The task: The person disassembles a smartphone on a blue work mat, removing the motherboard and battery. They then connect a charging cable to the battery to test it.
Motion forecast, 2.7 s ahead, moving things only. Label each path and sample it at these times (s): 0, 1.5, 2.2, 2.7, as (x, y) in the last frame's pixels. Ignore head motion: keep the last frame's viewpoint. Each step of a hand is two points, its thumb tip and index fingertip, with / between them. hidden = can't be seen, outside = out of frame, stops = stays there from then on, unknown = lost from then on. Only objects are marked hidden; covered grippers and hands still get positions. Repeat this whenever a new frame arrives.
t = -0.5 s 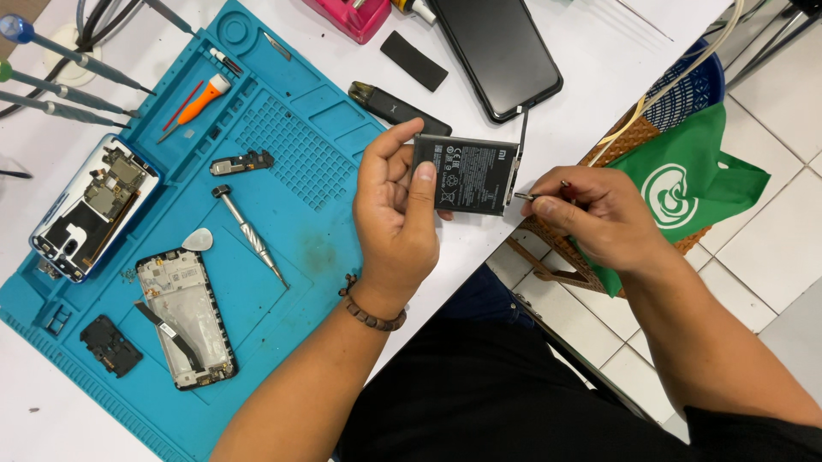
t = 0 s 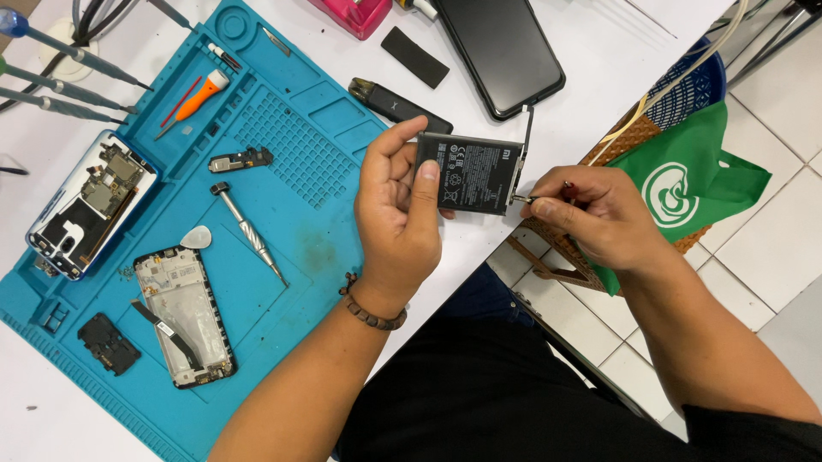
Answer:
left hand: (424, 164)/(421, 126) (421, 160)/(419, 120) (437, 166)/(437, 126) (439, 168)/(441, 127)
right hand: (532, 197)/(525, 202) (545, 190)/(523, 200) (558, 192)/(537, 206) (549, 200)/(535, 195)

